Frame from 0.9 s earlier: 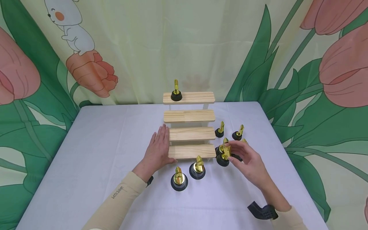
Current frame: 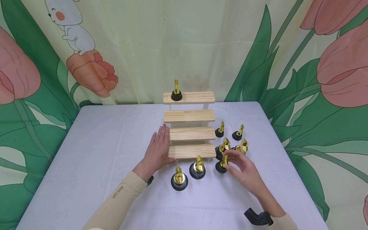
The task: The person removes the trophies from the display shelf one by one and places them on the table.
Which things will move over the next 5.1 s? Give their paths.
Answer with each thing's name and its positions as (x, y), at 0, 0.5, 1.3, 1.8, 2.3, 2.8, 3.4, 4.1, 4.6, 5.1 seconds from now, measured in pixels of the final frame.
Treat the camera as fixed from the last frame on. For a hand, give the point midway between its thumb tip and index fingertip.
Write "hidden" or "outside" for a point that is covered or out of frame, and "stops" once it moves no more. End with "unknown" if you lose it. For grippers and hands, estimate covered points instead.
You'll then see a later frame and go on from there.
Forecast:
right hand: (228, 160) (225, 164) (224, 166) (224, 166) (225, 165) (226, 162) (226, 154) (222, 137) (220, 127) (215, 120)

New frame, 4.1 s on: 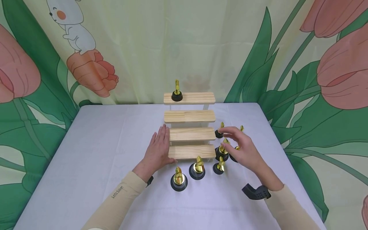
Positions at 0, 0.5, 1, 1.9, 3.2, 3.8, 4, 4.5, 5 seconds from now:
right hand: (222, 138) (220, 128) (215, 120) (207, 109) (192, 95) (185, 86) (183, 84) (179, 82) (177, 83)

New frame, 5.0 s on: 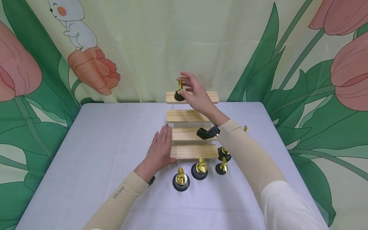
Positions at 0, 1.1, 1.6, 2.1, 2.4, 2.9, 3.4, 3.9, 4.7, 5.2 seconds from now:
small gold trophy with black base: (180, 91) (185, 94) (187, 95) (192, 96) (195, 99) (200, 103) (203, 108) (207, 114) (213, 123) (222, 128)
right hand: (180, 82) (186, 83) (188, 84) (193, 86) (196, 89) (203, 92) (207, 97) (210, 104) (217, 113) (226, 118)

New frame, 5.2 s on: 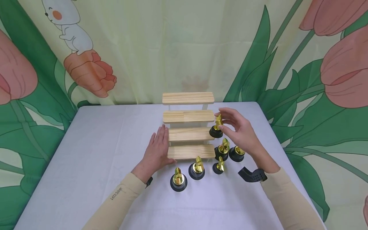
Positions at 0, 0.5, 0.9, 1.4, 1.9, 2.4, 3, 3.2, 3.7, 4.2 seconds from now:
small gold trophy with black base: (217, 128) (222, 131) (227, 134) (233, 140) (239, 148) (238, 158) (236, 163) (234, 164) (233, 166) hidden
right hand: (221, 118) (228, 122) (234, 125) (241, 132) (248, 140) (247, 152) (242, 157) (241, 159) (239, 162) unknown

